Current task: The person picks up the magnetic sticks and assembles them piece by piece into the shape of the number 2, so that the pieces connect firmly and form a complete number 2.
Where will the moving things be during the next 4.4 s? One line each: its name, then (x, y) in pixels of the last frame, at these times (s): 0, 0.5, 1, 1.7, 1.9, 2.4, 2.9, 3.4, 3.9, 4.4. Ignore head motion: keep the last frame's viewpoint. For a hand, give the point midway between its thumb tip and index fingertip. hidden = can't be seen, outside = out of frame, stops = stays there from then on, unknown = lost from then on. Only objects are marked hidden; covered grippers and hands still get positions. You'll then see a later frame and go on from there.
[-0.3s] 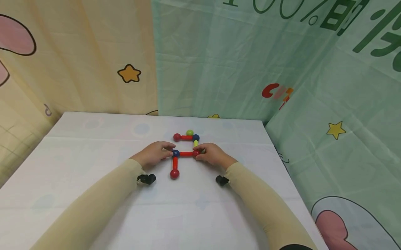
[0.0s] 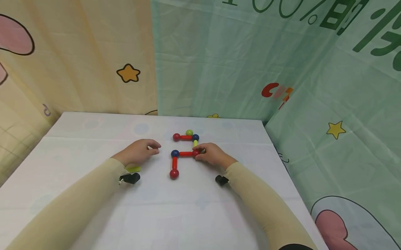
yellow-green magnetic stick: (133, 169) (133, 169) (134, 169) (133, 169) (134, 169) (133, 169) (136, 167) (154, 163) (172, 164) (182, 168)
left hand: (158, 151) (136, 163) (131, 171) (131, 172) (131, 172) (131, 172) (134, 169) (150, 165) (169, 166) (180, 170)

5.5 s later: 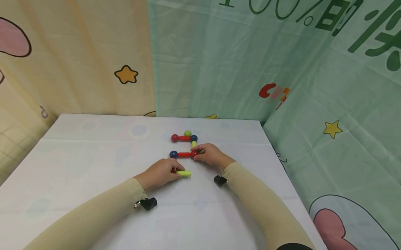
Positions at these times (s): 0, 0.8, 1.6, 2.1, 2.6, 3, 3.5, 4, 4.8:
green magnetic ball: (188, 133) (188, 133) (188, 133) (188, 133) (188, 133) (187, 133) (187, 130) (202, 134) (207, 151)
right hand: (190, 156) (190, 156) (190, 155) (192, 135) (185, 132) (183, 132) (185, 130) (199, 133) (204, 152)

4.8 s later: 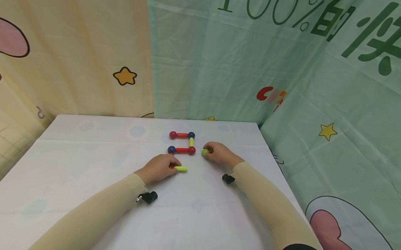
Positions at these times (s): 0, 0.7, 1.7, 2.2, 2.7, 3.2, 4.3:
green magnetic ball: (205, 152) (200, 159) (193, 162) stops
right hand: (202, 153) (197, 160) (189, 163) stops

